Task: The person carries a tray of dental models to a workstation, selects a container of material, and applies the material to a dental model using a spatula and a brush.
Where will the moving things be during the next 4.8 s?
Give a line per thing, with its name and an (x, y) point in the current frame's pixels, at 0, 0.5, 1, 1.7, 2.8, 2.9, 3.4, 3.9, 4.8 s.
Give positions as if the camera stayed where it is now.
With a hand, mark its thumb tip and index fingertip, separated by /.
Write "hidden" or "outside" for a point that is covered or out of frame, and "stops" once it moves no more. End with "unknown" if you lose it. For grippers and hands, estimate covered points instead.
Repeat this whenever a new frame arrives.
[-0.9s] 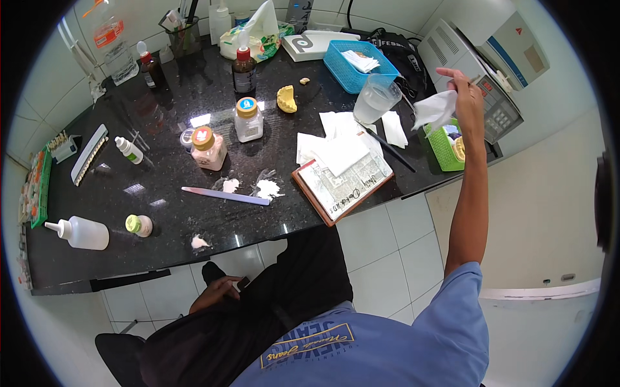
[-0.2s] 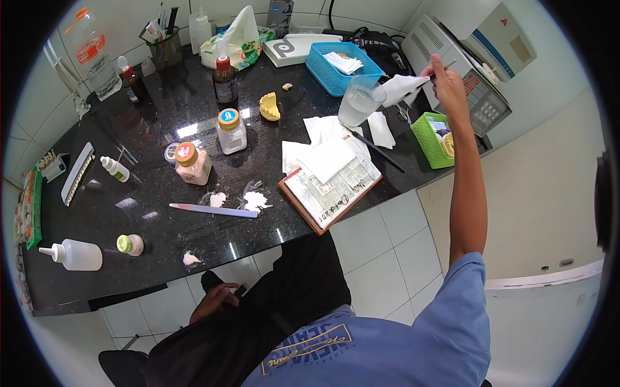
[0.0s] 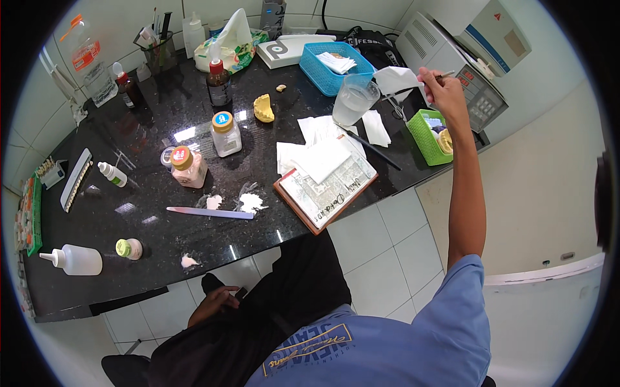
white tissue sheet: (395, 80) (394, 121) (389, 117) stops
black-handled brush with metal ferrule: (418, 85) (428, 97) (422, 78) (382, 68) (415, 177) (412, 176) (418, 189) (452, 219) (465, 143)
left hand: (226, 291)/(236, 290) (222, 309)/(238, 306) (220, 305)/(235, 304) (216, 305)/(231, 300) (214, 305)/(228, 299) (213, 304)/(228, 298) (214, 305)/(227, 299) (212, 305)/(227, 300) (188, 305)/(205, 296)
right hand: (423, 66)/(417, 82) (439, 96)/(428, 91) (419, 77)/(414, 76) (376, 68)/(379, 67) (401, 176)/(401, 169) (401, 176)/(401, 167) (406, 185)/(404, 178) (455, 261)/(464, 263) (459, 136)/(459, 131)

